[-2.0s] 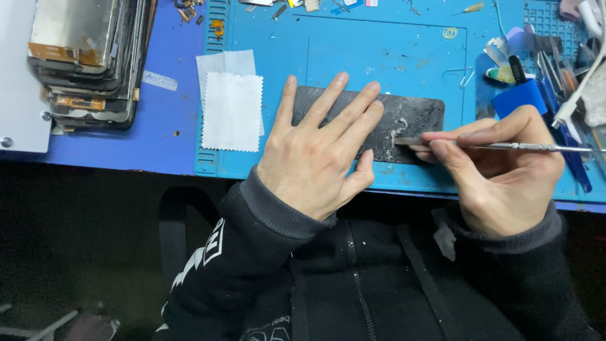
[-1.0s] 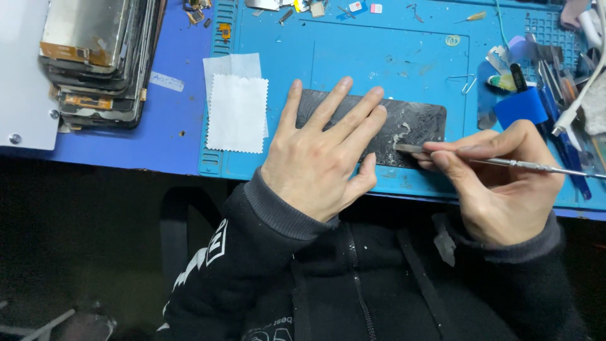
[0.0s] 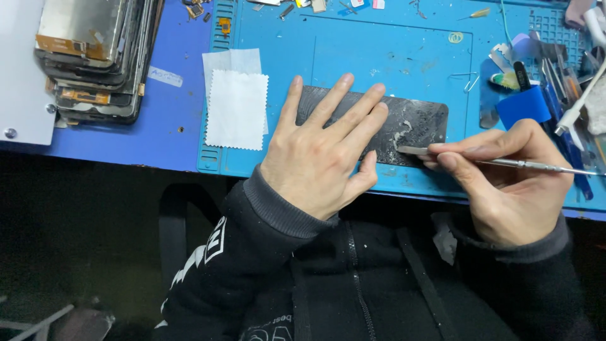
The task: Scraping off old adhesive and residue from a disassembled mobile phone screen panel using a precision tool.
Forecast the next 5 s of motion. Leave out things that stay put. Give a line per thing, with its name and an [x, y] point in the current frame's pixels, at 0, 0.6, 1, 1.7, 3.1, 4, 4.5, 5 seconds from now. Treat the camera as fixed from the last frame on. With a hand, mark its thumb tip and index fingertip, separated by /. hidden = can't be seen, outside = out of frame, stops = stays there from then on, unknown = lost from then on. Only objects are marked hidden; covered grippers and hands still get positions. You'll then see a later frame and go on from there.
silver precision scraper knife: [503, 162] [499, 166] [496, 169] [495, 168] [493, 169] [493, 167] [482, 172] [487, 173]
right hand: [448, 148]/[484, 151] [441, 153]/[474, 163] [442, 154]/[475, 161] [443, 156]/[476, 158] [441, 155]/[475, 159] [444, 152]/[474, 159] [436, 156]/[463, 161] [439, 158]/[475, 162]

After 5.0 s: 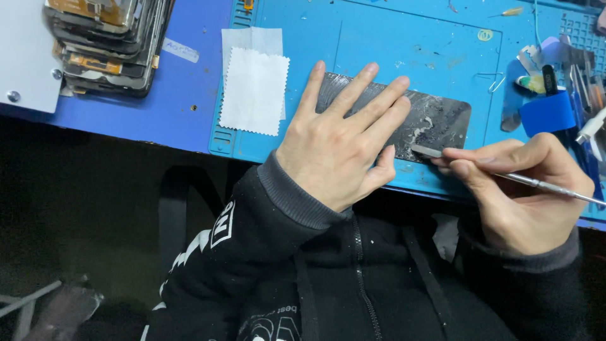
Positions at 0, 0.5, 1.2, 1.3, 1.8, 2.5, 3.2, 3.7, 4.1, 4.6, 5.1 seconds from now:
silver precision scraper knife: [515, 177] [514, 176] [533, 157] [531, 161] [521, 174] [513, 170] [515, 171] [524, 160] [530, 157] [540, 158] [531, 167]
left hand: [389, 151]/[402, 100] [389, 150]/[403, 100] [388, 151]/[401, 102] [389, 150]/[401, 103] [385, 151]/[395, 103] [388, 151]/[399, 101] [388, 150]/[399, 102] [396, 150]/[412, 97] [398, 148]/[414, 96] [400, 146]/[416, 93] [389, 149]/[401, 99]
right hand: [465, 157]/[502, 165] [461, 160]/[494, 165] [494, 146]/[522, 139] [476, 150]/[504, 152] [468, 156]/[504, 159] [458, 153]/[492, 163] [461, 156]/[491, 161] [456, 155]/[475, 153] [463, 154]/[480, 153] [467, 154]/[488, 151] [466, 152]/[497, 164]

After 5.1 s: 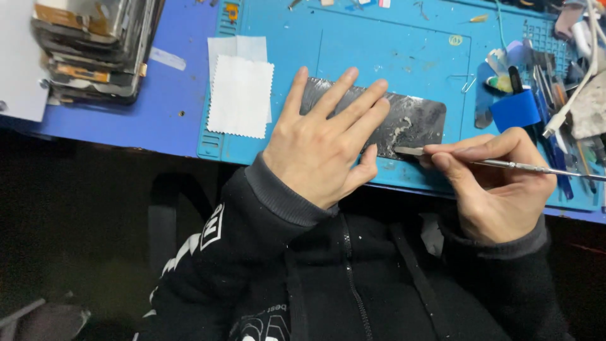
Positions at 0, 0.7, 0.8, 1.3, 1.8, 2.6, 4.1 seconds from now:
silver precision scraper knife: [500, 164] [485, 165] [486, 165] [484, 165] [492, 166] [483, 168] [496, 169]
right hand: [442, 152]/[469, 162] [436, 150]/[463, 154] [438, 154]/[465, 156] [436, 150]/[464, 153] [444, 154]/[472, 158] [435, 154]/[463, 163] [450, 163]/[480, 166]

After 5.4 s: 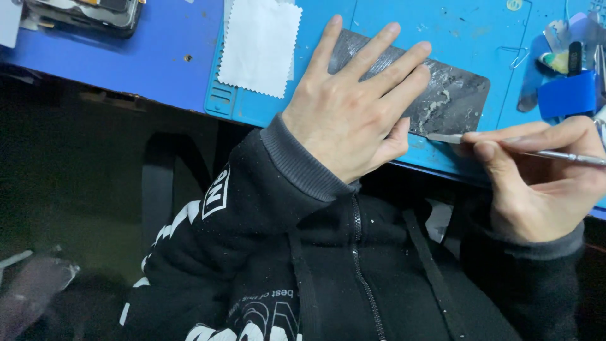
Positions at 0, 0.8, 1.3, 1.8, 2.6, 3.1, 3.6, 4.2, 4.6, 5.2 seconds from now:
silver precision scraper knife: [544, 153] [541, 153] [538, 158] [544, 156] [541, 158] [532, 158] stops
right hand: [487, 144]/[522, 150] [481, 137]/[521, 148] [479, 136]/[516, 153] [484, 134]/[518, 150] [482, 138]/[520, 152] [472, 139]/[510, 154] [470, 137]/[509, 150] [477, 137]/[511, 152] [475, 138]/[510, 155] [468, 137]/[504, 149]

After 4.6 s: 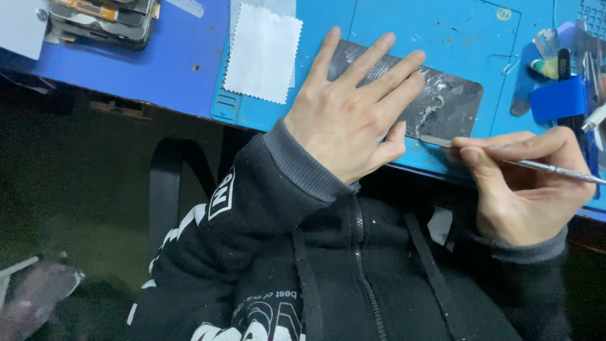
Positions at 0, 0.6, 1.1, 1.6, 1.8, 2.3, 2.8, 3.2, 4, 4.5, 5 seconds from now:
silver precision scraper knife: [527, 164] [525, 161] [525, 163] [527, 164] [533, 162] [527, 163] [521, 163] [525, 163] [523, 168] [514, 169] [528, 168]
right hand: [470, 141]/[505, 158] [464, 141]/[498, 152] [464, 139]/[499, 153] [468, 140]/[503, 155] [475, 142]/[508, 156] [473, 142]/[507, 151] [465, 140]/[499, 150] [473, 140]/[506, 150] [473, 143]/[507, 154] [460, 143]/[491, 160] [472, 145]/[509, 153]

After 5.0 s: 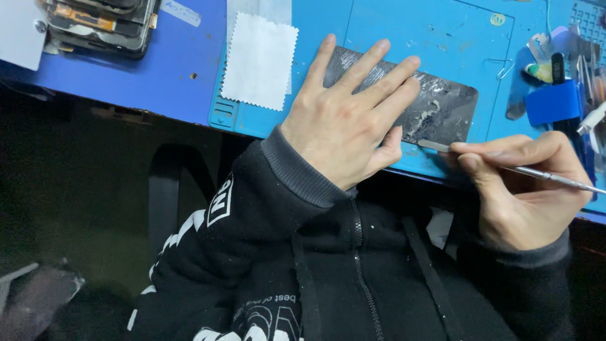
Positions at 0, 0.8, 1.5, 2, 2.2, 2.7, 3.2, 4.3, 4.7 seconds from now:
silver precision scraper knife: [525, 170] [523, 169] [517, 166] [514, 168] [519, 169] [517, 171] [508, 172] [507, 173] [514, 174]
right hand: [469, 149]/[505, 156] [469, 147]/[500, 157] [460, 148]/[495, 155] [459, 147]/[496, 156] [466, 147]/[499, 157] [462, 150]/[497, 159] [452, 150]/[482, 167] [449, 149]/[482, 161] [460, 153]/[491, 162]

